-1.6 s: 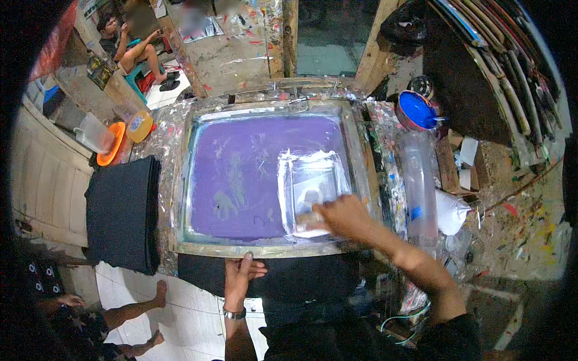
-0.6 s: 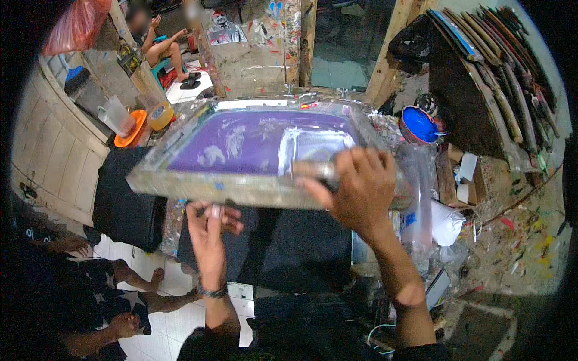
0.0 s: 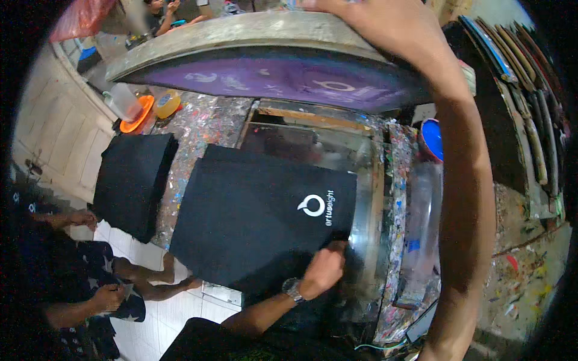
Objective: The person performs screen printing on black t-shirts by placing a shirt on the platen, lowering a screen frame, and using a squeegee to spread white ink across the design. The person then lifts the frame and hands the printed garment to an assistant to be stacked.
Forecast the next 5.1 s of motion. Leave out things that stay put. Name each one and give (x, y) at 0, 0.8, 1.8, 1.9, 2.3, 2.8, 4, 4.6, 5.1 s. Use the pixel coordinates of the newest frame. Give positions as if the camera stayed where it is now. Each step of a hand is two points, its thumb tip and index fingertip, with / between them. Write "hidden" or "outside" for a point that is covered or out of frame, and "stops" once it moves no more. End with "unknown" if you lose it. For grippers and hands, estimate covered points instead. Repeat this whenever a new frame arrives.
wooden screen frame with purple mesh: (289, 70) (276, 57) (274, 39) (276, 39) (283, 42) (278, 45) (288, 50) (276, 177) (274, 179)
small wooden squeegee: (316, 4) outside outside outside outside outside outside (313, 212) (323, 188)
black shirt fabric piece: (262, 221) (244, 233) (130, 188) (130, 188) (130, 188) (130, 188) hidden hidden hidden
black shirt fabric piece: hidden hidden (261, 233) (261, 233) (261, 233) (261, 233) (268, 227) (256, 272) (256, 272)
left hand: (340, 267)/(339, 264) (217, 195)/(221, 194) (321, 76)/(247, 33) (337, 61)/(258, 24) (309, 75)/(260, 39) (319, 74)/(275, 35) (304, 235)/(291, 204) (250, 244)/(248, 249) (254, 249)/(250, 252)
right hand: outside/(383, 24) outside outside outside outside outside outside (310, 226)/(317, 208) (328, 196)/(330, 186)

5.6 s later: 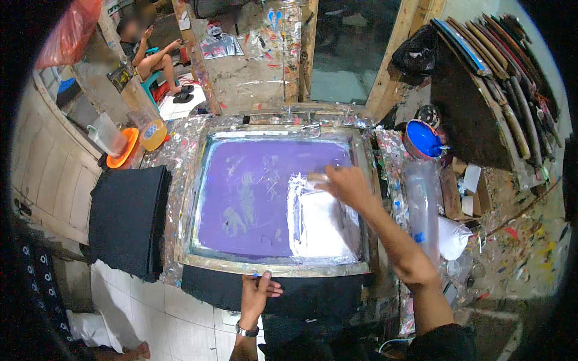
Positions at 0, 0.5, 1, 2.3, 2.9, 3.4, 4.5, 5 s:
wooden screen frame with purple mesh: (275, 199) (281, 196) (282, 196) (257, 175) (281, 95) (266, 91) (285, 97) (302, 108)
small wooden squeegee: (325, 179) (325, 184) (323, 186) (339, 162) (341, 60) (337, 3) hidden hidden
black shirt fabric piece: (275, 293) (275, 293) (275, 293) (275, 293) (271, 241) (280, 252) (156, 224) (156, 224)
left hand: (269, 273)/(261, 274) (265, 271)/(260, 272) (266, 270)/(261, 273) (274, 231)/(253, 223) (350, 265)/(350, 256) (229, 249)/(214, 251) (332, 264)/(326, 233) (306, 255)/(297, 227)
right hand: (328, 184)/(332, 180) (317, 189)/(330, 179) (312, 196)/(326, 186) (329, 176)/(371, 156) (337, 14)/(362, 25) (341, 3)/(360, 12) (320, 2)/(348, 6) unknown

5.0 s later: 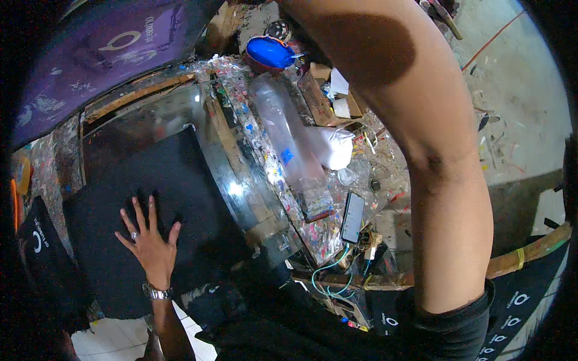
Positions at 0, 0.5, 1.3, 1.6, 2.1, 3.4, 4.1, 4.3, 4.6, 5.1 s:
wooden screen frame with purple mesh: (83, 71) (95, 75) (129, 174) (124, 182) (122, 181) (122, 177) (67, 69) (68, 62) (72, 58) (75, 47)
small wooden squeegee: hidden hidden (147, 170) (161, 176) (176, 184) (177, 214) hidden hidden hidden hidden
black shirt fabric piece: (154, 226) (173, 275) (173, 275) (173, 275) (173, 275) (173, 275) (142, 228) (142, 229) (140, 226) (142, 223)
left hand: (173, 223)/(148, 198) (157, 223)/(127, 199) (136, 264)/(137, 262) (147, 266)/(147, 267) (152, 260)/(149, 261) (132, 264)/(138, 265) (214, 210)/(210, 209) (197, 214)/(194, 211) (199, 209)/(189, 199) (178, 190)/(183, 189)

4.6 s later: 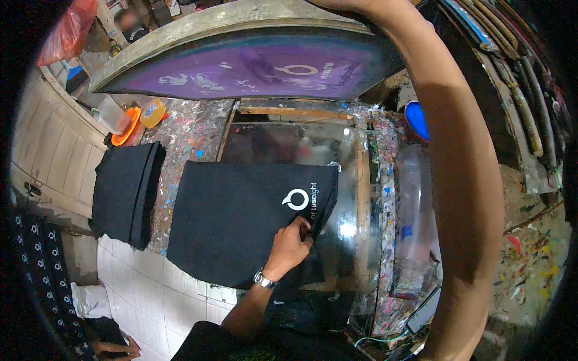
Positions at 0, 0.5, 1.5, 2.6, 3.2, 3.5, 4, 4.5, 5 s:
wooden screen frame with purple mesh: (248, 65) (252, 57) (246, 57) (245, 55) (237, 61) (229, 65) (246, 59) stops
black shirt fabric piece: (251, 221) (255, 221) (248, 238) (119, 205) (112, 199) (112, 199) (112, 199) (112, 199) hidden
black shirt fabric piece: hidden hidden hidden (223, 198) (226, 200) (213, 213) (252, 228) (261, 222) (255, 222)
left hand: (310, 237)/(307, 225) (302, 213)/(307, 214) (240, 214)/(237, 205) (168, 213)/(166, 194) (210, 229)/(209, 223) (236, 252)/(236, 246) (303, 244)/(296, 226) (283, 238)/(274, 208) (275, 245)/(267, 212)

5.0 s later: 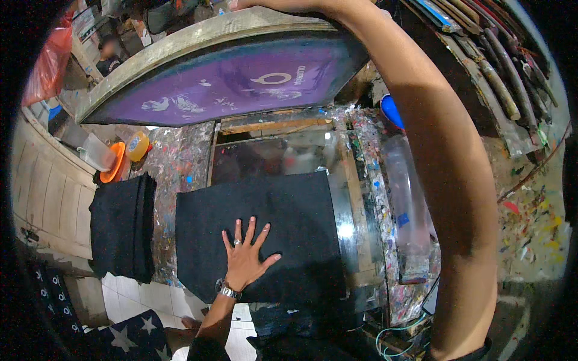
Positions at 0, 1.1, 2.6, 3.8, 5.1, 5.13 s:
wooden screen frame with purple mesh: (226, 79) (253, 192) (253, 188) (206, 111) (210, 65) (216, 61)
small wooden squeegee: hidden (288, 176) (289, 176) (250, 54) outside outside
black shirt fabric piece: (257, 236) (258, 282) (258, 282) (254, 241) (114, 237) (114, 237)
left hand: (280, 255)/(267, 225) (249, 261)/(249, 260) (252, 263)/(256, 268) (190, 241)/(168, 221) (116, 196)/(91, 189) (136, 185)/(101, 175)
right hand: outside (289, 186)/(289, 177) (285, 191)/(293, 177) (232, 60)/(292, 48) outside outside

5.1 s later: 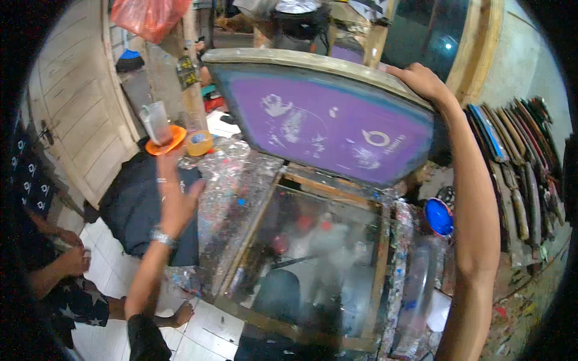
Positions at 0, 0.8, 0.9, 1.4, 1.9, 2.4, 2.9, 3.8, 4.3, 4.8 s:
wooden screen frame with purple mesh: (325, 119) (324, 123) (334, 122) (319, 127) (323, 126) (323, 125) (327, 125) (334, 134) (314, 133) (319, 126)
small wooden squeegee: (387, 68) (382, 68) (402, 72) (398, 84) (402, 86) (399, 89) (399, 89) (394, 91) (391, 92) (402, 84)
black shirt fabric piece: (142, 199) (142, 199) (142, 199) (142, 199) (145, 200) (142, 199) (147, 195) (264, 274) stops
left hand: (197, 180)/(169, 150) (327, 190)/(328, 170) (306, 242)/(310, 234) (172, 205)/(159, 196) (175, 205)/(174, 201) (166, 184)/(168, 186) (184, 192)/(182, 193) (294, 314)/(297, 292) (320, 259)/(338, 245) (337, 258)/(354, 244)
right hand: (386, 70)/(405, 85) (383, 71)/(406, 89) (393, 72)/(412, 87) (398, 85)/(415, 98) (404, 87)/(418, 99) (402, 86)/(418, 105) (400, 88)/(419, 104) (385, 82)/(406, 90) (394, 93)/(419, 109) (400, 83)/(411, 104)

